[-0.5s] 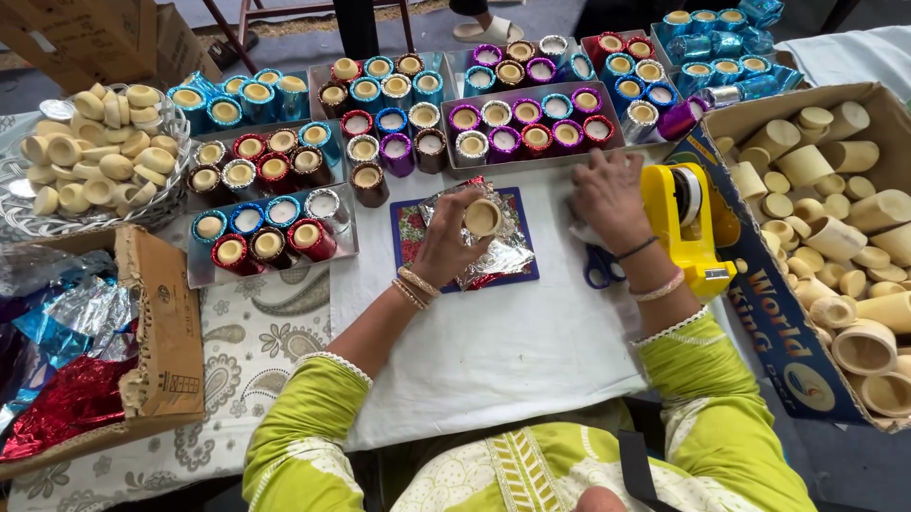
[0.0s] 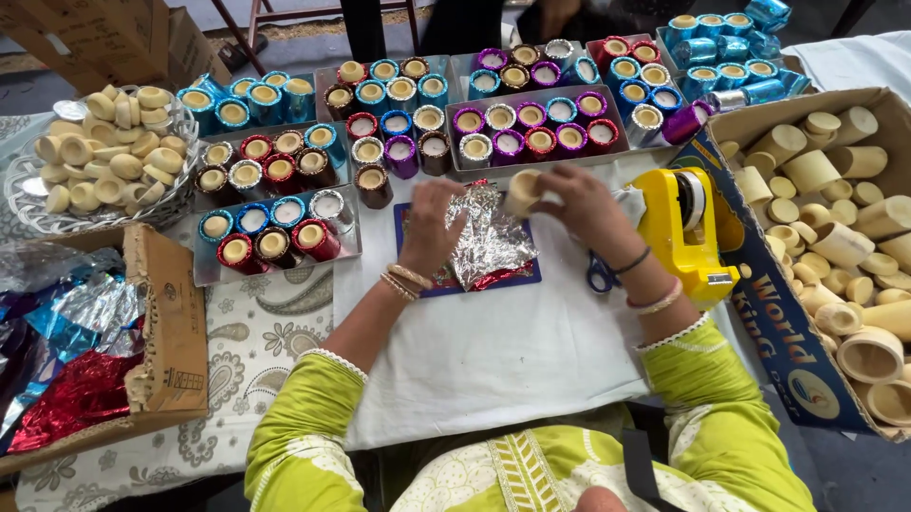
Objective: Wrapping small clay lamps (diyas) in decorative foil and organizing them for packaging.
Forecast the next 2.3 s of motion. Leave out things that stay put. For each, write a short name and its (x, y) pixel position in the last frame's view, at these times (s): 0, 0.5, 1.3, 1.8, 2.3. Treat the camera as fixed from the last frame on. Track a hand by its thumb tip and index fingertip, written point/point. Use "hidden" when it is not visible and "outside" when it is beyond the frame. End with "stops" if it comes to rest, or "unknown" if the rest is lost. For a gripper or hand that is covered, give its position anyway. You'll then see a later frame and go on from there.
small wooden cup: (522, 192) (569, 189) (569, 189) (569, 189) hidden
silver and red foil sheet: (487, 238) (487, 238) (462, 203) (490, 216) (499, 208)
left hand: (466, 216)/(461, 191) (451, 220)/(440, 200) (421, 185)/(416, 188) (446, 192)/(444, 183) (457, 201)/(440, 156)
right hand: (533, 210)/(539, 193) (512, 235)/(507, 212) (492, 245)/(490, 227) (531, 192)/(521, 190) (544, 176)/(539, 179)

